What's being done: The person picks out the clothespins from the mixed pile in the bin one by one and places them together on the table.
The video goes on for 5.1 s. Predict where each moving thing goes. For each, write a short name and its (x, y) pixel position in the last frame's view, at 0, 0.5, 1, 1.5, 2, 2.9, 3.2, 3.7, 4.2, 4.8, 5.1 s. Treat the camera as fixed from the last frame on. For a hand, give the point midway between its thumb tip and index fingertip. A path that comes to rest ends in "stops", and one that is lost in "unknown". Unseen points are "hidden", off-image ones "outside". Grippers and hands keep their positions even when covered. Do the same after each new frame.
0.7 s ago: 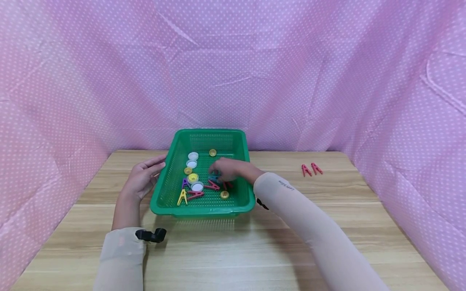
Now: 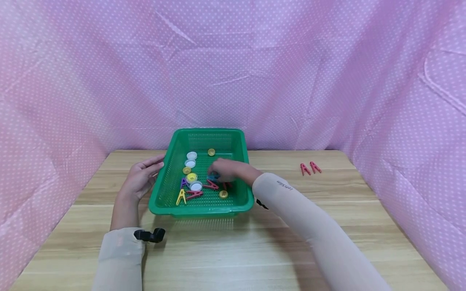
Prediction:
light blue clothespin: (213, 177) (211, 175) (210, 171) (214, 162) (222, 152) (250, 145) (260, 144) (273, 144) (284, 148) (289, 156) (291, 161)
right hand: (210, 181) (207, 177) (207, 172) (212, 164) (220, 154) (247, 146) (259, 146) (272, 146) (284, 150) (288, 159) (290, 163)

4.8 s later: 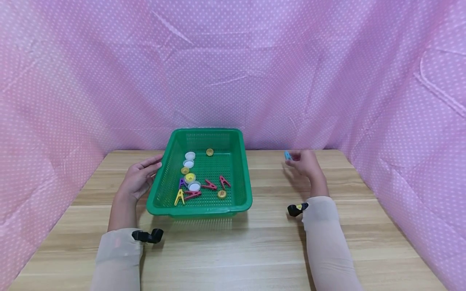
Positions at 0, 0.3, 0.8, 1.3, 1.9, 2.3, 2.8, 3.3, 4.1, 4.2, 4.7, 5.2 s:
light blue clothespin: (288, 156) (290, 161) (290, 166) (291, 167) stops
right hand: (287, 159) (289, 163) (290, 168) (291, 168) (290, 171) (292, 164) (282, 154) (266, 144) (237, 147) (234, 150) (222, 163) (215, 175)

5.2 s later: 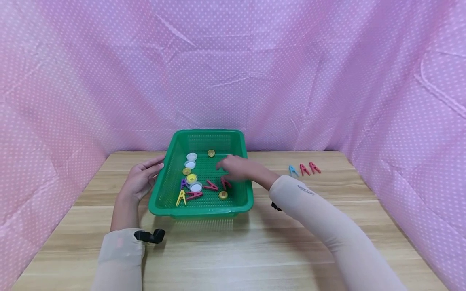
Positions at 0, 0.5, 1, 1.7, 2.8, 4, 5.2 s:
red clothespin: (226, 184) (226, 184) (221, 182) (215, 182) (214, 182) (215, 163) (244, 147)
right hand: (216, 176) (217, 183) (219, 189) (211, 186) (215, 185) (212, 168) (240, 151)

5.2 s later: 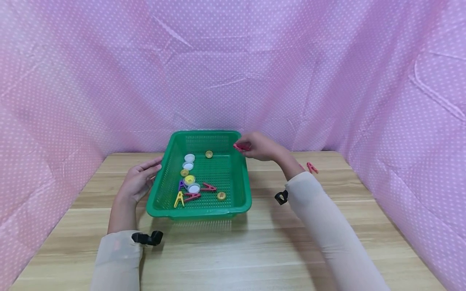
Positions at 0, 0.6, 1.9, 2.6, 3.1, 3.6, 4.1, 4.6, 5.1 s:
red clothespin: (242, 148) (258, 147) (275, 162) (278, 169) stops
right hand: (237, 151) (254, 150) (274, 166) (276, 173) (276, 173) (276, 175) (269, 159) (245, 155) (221, 162)

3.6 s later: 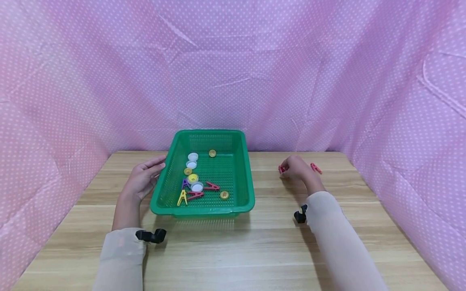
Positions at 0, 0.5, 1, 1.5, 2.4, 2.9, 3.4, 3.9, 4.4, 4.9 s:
right hand: (280, 175) (272, 160) (249, 155) (225, 162) (209, 187) (208, 190) (212, 192) (214, 190) (212, 190) (211, 184)

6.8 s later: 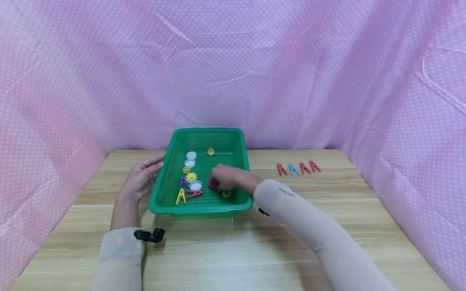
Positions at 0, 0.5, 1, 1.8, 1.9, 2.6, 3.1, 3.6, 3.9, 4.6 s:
red clothespin: (213, 184) (211, 184) (210, 175) (224, 158) (228, 157) (256, 156) (277, 158) (295, 163) (307, 167) (324, 174)
right hand: (211, 189) (210, 188) (207, 179) (222, 162) (225, 161) (252, 160) (273, 162) (291, 166) (304, 170) (321, 178)

